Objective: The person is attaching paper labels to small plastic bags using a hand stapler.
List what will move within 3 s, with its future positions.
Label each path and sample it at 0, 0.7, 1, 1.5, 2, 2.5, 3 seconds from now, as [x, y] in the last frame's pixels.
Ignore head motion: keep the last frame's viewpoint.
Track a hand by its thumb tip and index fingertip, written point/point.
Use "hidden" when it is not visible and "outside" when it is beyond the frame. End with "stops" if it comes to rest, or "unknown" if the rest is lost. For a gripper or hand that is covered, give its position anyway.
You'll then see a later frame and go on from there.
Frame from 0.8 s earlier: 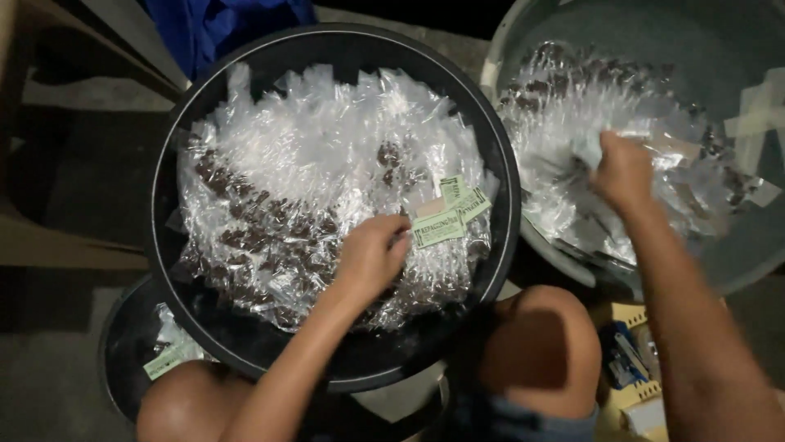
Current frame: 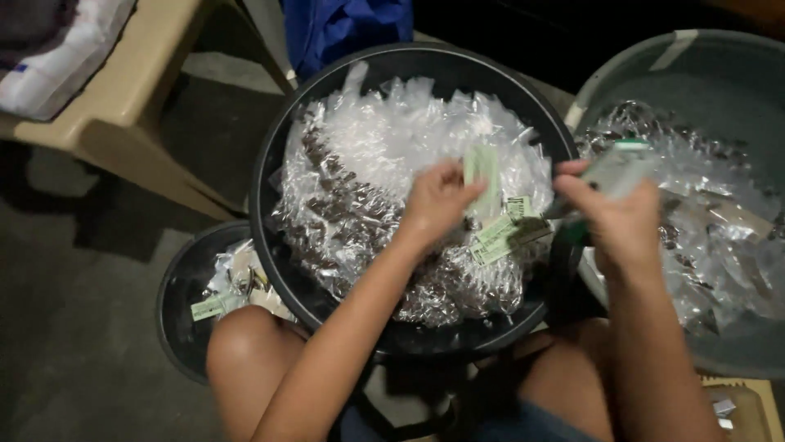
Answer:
green and white stapler: [607, 182] [610, 157] [586, 160] [550, 162] [566, 233] [568, 201] [506, 206]
light green paper label: [482, 179] [559, 135] [525, 144] [470, 148] [455, 191] [436, 245] [461, 249]
small clear plastic bag with dark contents: hidden hidden hidden [433, 209] [444, 274] [428, 262] [450, 269]
left hand: [482, 184]/[481, 186] [412, 154]/[407, 159] [420, 118]/[412, 115] [465, 220]/[439, 199] [476, 271]/[496, 265] [448, 267]/[425, 213] [463, 260]/[454, 261]
right hand: [558, 183]/[567, 167] [575, 149]/[621, 146] [543, 164]/[576, 153] [495, 173]/[523, 155] [486, 253]/[519, 232] [590, 180]/[565, 168] [508, 173]/[505, 207]

